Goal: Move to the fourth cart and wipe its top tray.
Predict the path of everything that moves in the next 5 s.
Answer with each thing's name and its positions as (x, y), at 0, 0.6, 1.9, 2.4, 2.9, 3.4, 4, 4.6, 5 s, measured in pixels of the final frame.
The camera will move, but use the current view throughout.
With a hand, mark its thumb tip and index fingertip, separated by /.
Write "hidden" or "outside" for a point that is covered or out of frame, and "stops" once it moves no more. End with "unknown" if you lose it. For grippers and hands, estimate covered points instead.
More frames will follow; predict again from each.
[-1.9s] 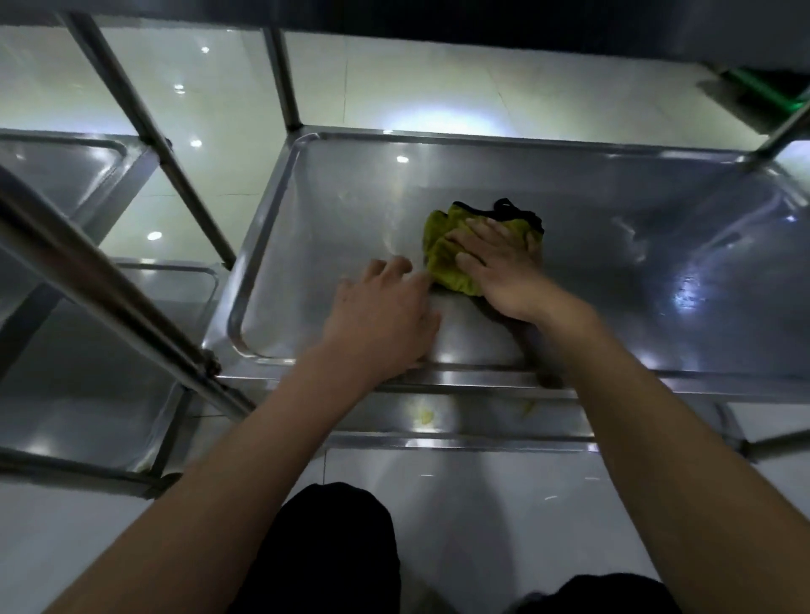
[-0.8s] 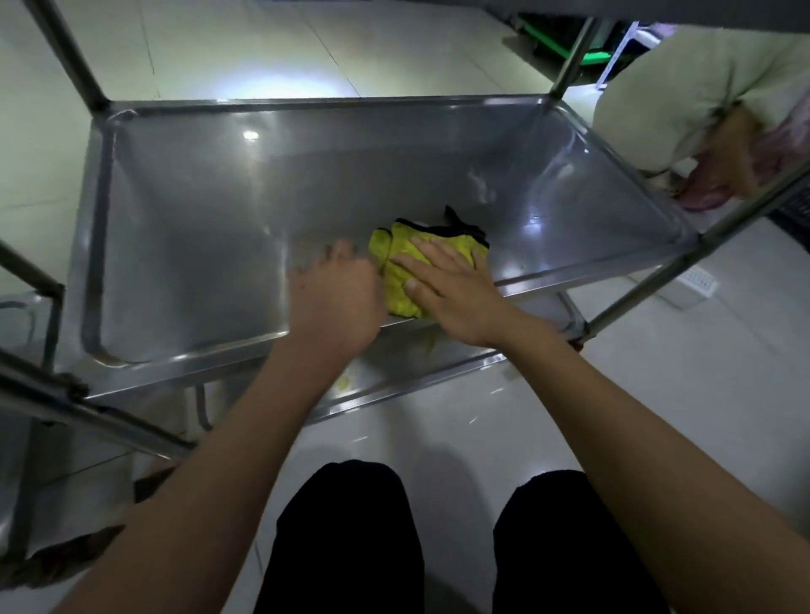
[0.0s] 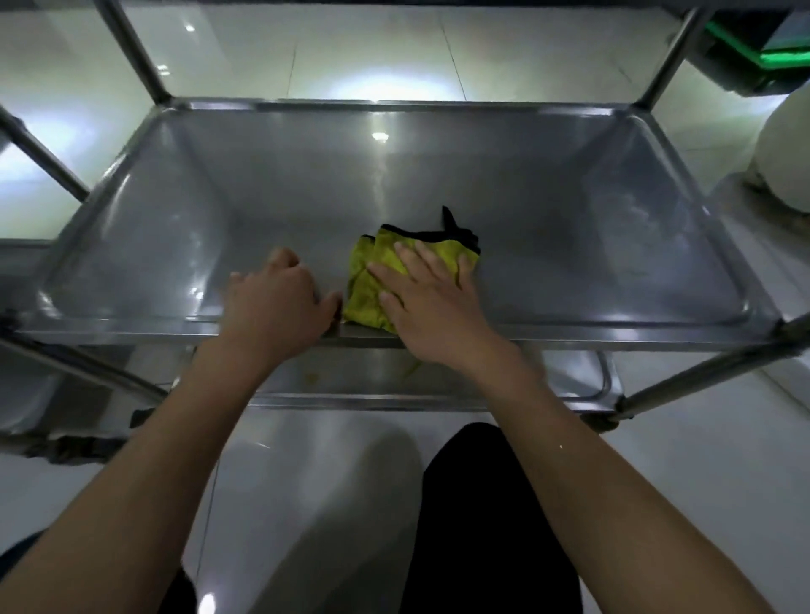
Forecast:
yellow cleaning cloth with black trim: (410, 275) (416, 260) (481, 277) (579, 287) (726, 277) (546, 226) (458, 215) (660, 208) (503, 197)
left hand: (336, 292)/(304, 304) (357, 275)/(357, 274) (421, 297)/(429, 289) (422, 296)/(427, 285) (450, 287)/(448, 280) (445, 277)/(415, 261) (430, 276)/(418, 259) (494, 297)/(463, 267) (492, 295)/(462, 265)
right hand: (384, 288)/(370, 260) (399, 270)/(378, 246) (462, 315)/(438, 271) (568, 308)/(545, 274) (706, 291)/(689, 260) (522, 240)/(502, 214) (448, 229)/(427, 209) (639, 216)/(627, 190) (493, 214)/(467, 193)

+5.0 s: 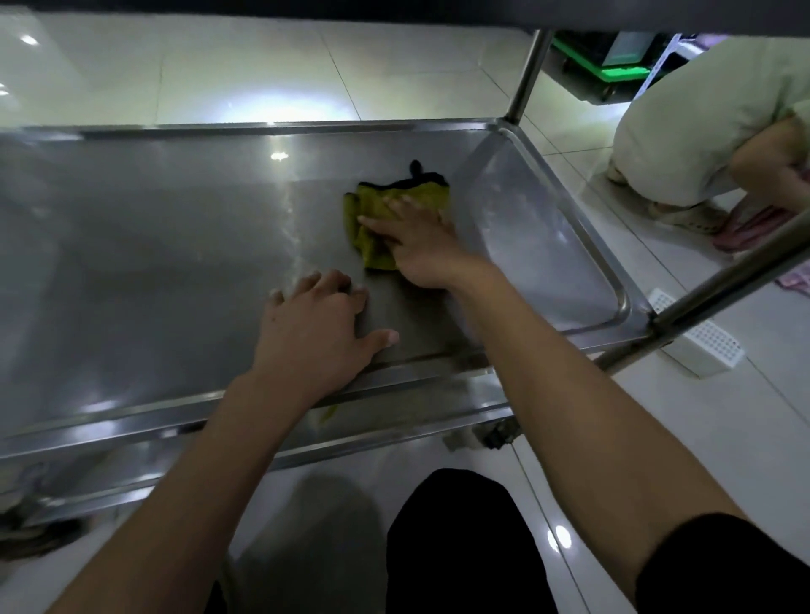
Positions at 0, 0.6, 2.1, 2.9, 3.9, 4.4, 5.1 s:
yellow cleaning cloth with black trim: (397, 219) (515, 206) (505, 303) (444, 305) (338, 336) (247, 425) (246, 407)
left hand: (397, 330)/(363, 299) (414, 323)/(381, 293) (356, 390)/(345, 364) (302, 355)/(311, 335) (257, 378)/(269, 337) (135, 480)/(145, 436) (151, 476)/(149, 448)
right hand: (390, 238)/(360, 218) (501, 218)/(486, 192) (484, 327)/(468, 297) (419, 332)/(426, 293) (337, 379)/(324, 336) (260, 440)/(257, 410) (226, 427)/(231, 399)

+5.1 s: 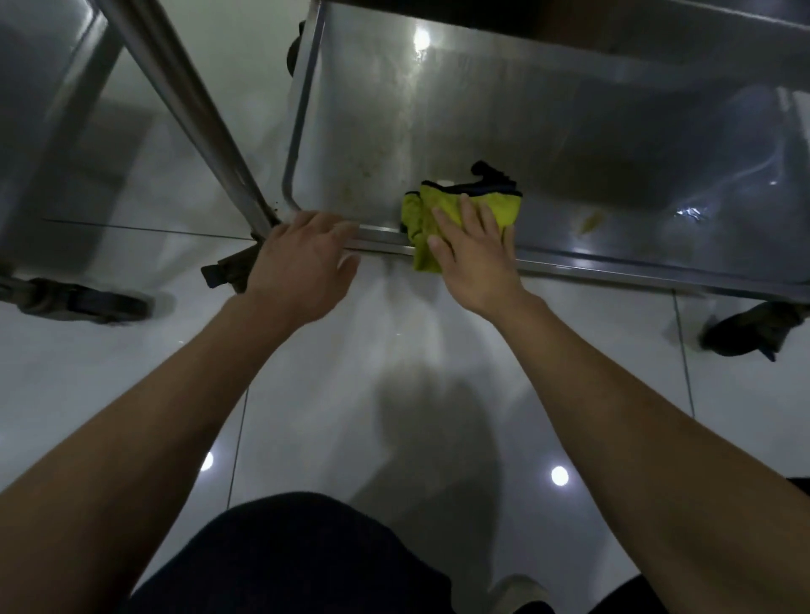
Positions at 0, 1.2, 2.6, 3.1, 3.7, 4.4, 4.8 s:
yellow cleaning cloth with black trim: (459, 220) (355, 184) (535, 200) (395, 165) (334, 147) (600, 184) (556, 169)
left hand: (353, 256)/(350, 225) (330, 265)/(309, 235) (393, 223)/(378, 231) (334, 240)/(330, 213) (320, 253)/(308, 219) (421, 221)/(419, 191) (421, 220)/(419, 187)
right hand: (434, 235)/(437, 206) (333, 203)/(322, 169) (498, 207)/(503, 174) (359, 178)/(358, 142) (303, 164)/(299, 127) (568, 190)/(582, 161) (518, 175)/(527, 146)

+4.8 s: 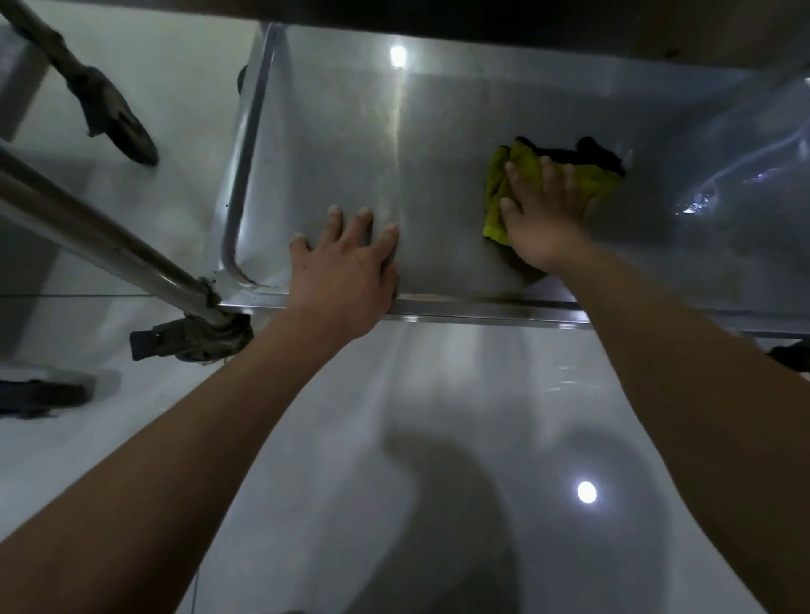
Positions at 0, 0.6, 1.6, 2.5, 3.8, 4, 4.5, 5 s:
yellow cleaning cloth with black trim: (551, 186) (455, 182) (644, 270) outside (682, 264) (776, 270) (761, 248) (606, 201)
left hand: (393, 265)/(388, 225) (385, 272)/(380, 224) (598, 303)/(584, 302) (644, 306)/(631, 286) (621, 328)/(634, 269) (625, 328)/(630, 289) (562, 295)/(566, 276) (590, 286)/(566, 284)
right hand: (506, 197)/(514, 162) (424, 201)/(420, 165) (624, 291)/(607, 251) (805, 288)/(799, 249) (658, 286)/(654, 239) (742, 288)/(749, 243) (715, 265)/(725, 220) (578, 225)/(576, 178)

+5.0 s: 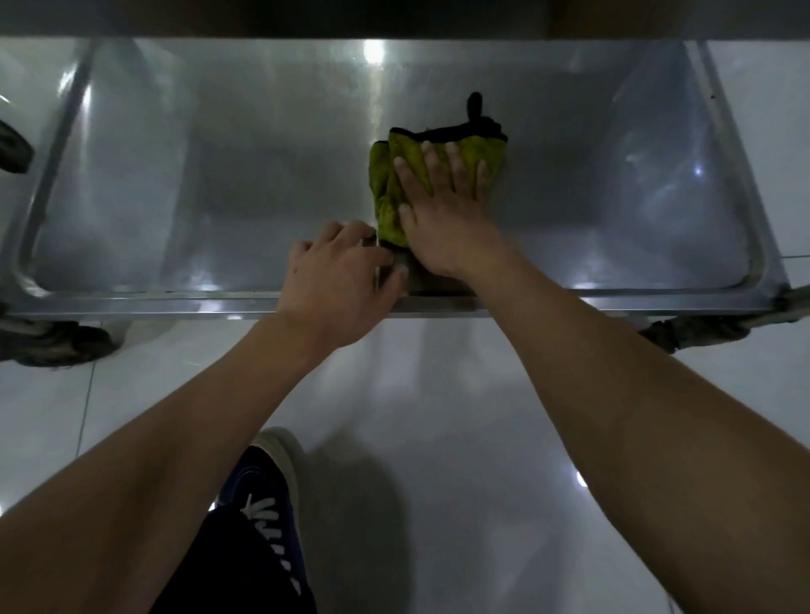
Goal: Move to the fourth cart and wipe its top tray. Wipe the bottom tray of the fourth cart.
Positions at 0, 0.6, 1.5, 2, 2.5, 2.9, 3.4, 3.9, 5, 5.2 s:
yellow cleaning cloth with black trim: (434, 177) (650, 185) (685, 183) (434, 156) (554, 158) (711, 218) (577, 277) (486, 284) (804, 418) outside
left hand: (396, 267)/(386, 267) (436, 255)/(414, 265) (503, 268)/(514, 240) (376, 238)/(384, 233) (397, 265)/(369, 244) (416, 276)/(383, 246) (418, 275)/(386, 243) (399, 269)/(390, 261) (791, 379)/(758, 353) outside
right hand: (404, 205)/(403, 156) (611, 203)/(627, 162) (636, 197)/(655, 159) (402, 176)/(399, 137) (522, 172)/(527, 135) (674, 226)/(690, 190) (540, 296)/(552, 257) (496, 335)/(466, 286) outside outside

